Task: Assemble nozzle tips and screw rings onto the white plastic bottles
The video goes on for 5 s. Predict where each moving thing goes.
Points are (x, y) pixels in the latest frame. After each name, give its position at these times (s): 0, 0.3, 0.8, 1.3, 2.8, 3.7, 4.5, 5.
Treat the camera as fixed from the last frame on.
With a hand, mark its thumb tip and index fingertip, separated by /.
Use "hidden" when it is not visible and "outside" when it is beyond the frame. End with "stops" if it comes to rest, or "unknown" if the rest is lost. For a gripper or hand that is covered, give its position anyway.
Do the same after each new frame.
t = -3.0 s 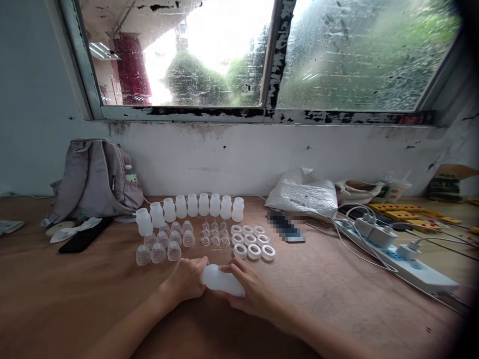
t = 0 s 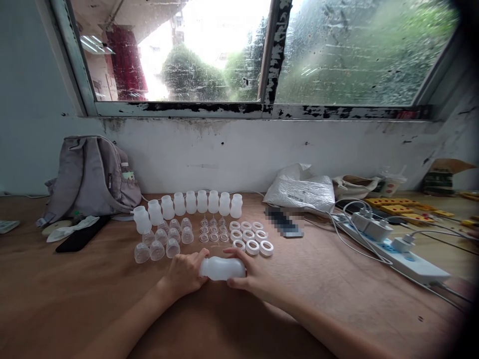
white plastic bottle: (225, 268) (226, 267) (228, 279) (244, 240) (249, 208) stops
clear nozzle tip: hidden hidden hidden (201, 257) (207, 260) (204, 259) (209, 266) (209, 268)
left hand: (206, 272)/(207, 260) (206, 272)/(206, 262) (203, 275)/(208, 263) (206, 262)/(207, 248) (207, 268)/(213, 250) (199, 267)/(210, 243) (200, 274)/(213, 245) (200, 275)/(213, 245)
right hand: (231, 281)/(224, 256) (231, 280)/(222, 258) (230, 269)/(222, 270) (246, 241)/(240, 231) (246, 214)/(251, 205) (223, 230)/(221, 224) (214, 277)/(208, 259) (214, 281)/(210, 261)

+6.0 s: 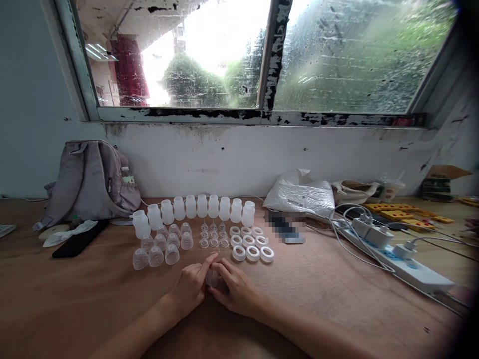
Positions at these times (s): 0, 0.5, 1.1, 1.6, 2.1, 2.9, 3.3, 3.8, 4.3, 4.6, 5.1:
clear nozzle tip: (210, 278) (211, 277) (211, 275) (212, 274) (210, 271) (206, 266) (204, 265) (204, 262) (208, 265) (206, 259) (204, 253)
white screw ring: (213, 278) (214, 277) (214, 276) (215, 274) (215, 272) (219, 268) (218, 269) (217, 269) (237, 273) (237, 270) (240, 266)
left hand: (200, 282)/(216, 255) (201, 281)/(218, 255) (204, 279)/(217, 256) (204, 278)/(217, 256) (202, 277)/(215, 257) (207, 271)/(206, 262) (204, 268)/(207, 262) (205, 268)/(209, 255) (210, 268)/(212, 257) (207, 261)/(201, 255) (202, 255)/(198, 256)
right hand: (214, 290)/(208, 268) (216, 289)/(208, 268) (220, 288)/(208, 267) (222, 287)/(209, 267) (218, 282)/(212, 265) (219, 276)/(220, 265) (219, 276)/(223, 274) (217, 277)/(224, 275) (235, 278)/(239, 269) (238, 276)/(243, 267) (240, 271)/(243, 263)

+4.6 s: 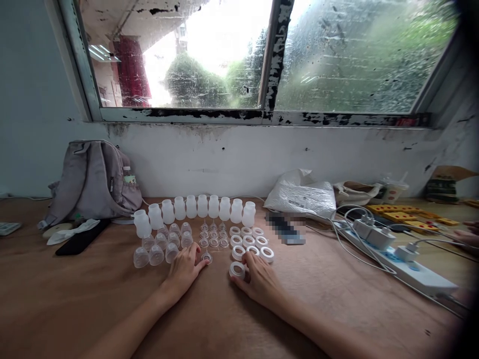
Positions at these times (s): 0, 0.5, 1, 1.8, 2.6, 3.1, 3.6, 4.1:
white screw ring: (237, 269) (240, 266) (256, 251) (270, 234) stops
left hand: (207, 260)/(201, 255) (203, 254)/(198, 255) (205, 261)/(204, 263) (206, 265)/(207, 266) (215, 280)/(217, 282) (211, 276)/(214, 278) (207, 265)/(208, 256) (211, 271)/(216, 253)
right hand: (237, 275)/(242, 266) (240, 270)/(243, 262) (252, 250)/(250, 248) (271, 235)/(270, 233) (234, 278)/(228, 276) (239, 271)/(234, 273) (242, 262)/(236, 262) (244, 261)/(237, 257)

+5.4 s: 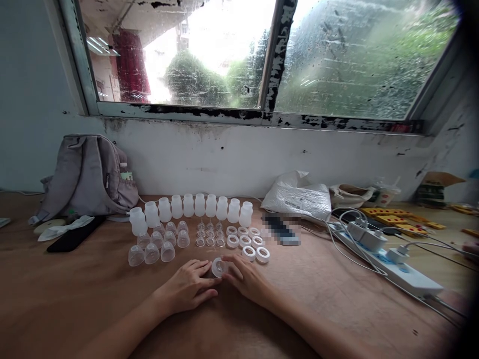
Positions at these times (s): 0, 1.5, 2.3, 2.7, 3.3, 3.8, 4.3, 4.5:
white screw ring: (219, 267) (217, 273) (208, 272) (210, 272) (215, 269) (215, 270) (215, 275) (216, 275)
left hand: (215, 293)/(222, 282) (211, 282)/(207, 282) (213, 281)/(215, 263) (215, 285)/(217, 263) (215, 269)/(216, 270) (212, 277)/(216, 274) (209, 283)/(214, 281) (210, 283)/(214, 280)
right hand: (226, 275)/(222, 261) (221, 267)/(221, 268) (220, 270)/(218, 272) (223, 269)/(219, 272) (218, 273)/(214, 266) stops

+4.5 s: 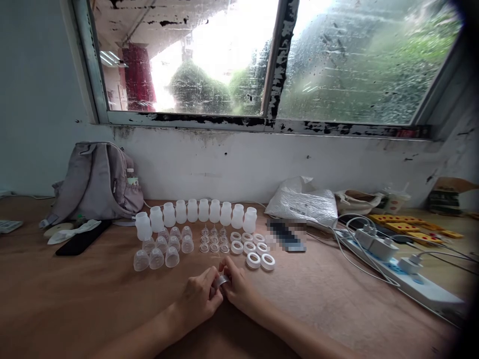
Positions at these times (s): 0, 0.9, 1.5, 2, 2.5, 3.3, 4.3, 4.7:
white plastic bottle: (249, 220) (249, 220) (249, 220) (250, 219) (250, 222) (232, 262) stops
clear nozzle tip: (222, 279) (217, 274) (216, 275) (217, 279) (208, 263) stops
white screw ring: (222, 281) (212, 277) (211, 278) (218, 280) (215, 265) (212, 261) stops
left hand: (215, 290)/(219, 286) (207, 268)/(215, 268) (215, 284)/(221, 275) (215, 285)/(218, 274) (211, 262)/(212, 257) (206, 254)/(207, 261) (208, 259)/(208, 257) (210, 265)/(208, 255)
right hand: (227, 284)/(221, 275) (222, 268)/(226, 280) (226, 268)/(229, 278) (246, 222)/(258, 216) (244, 229)/(251, 219) (234, 271)/(229, 253) stops

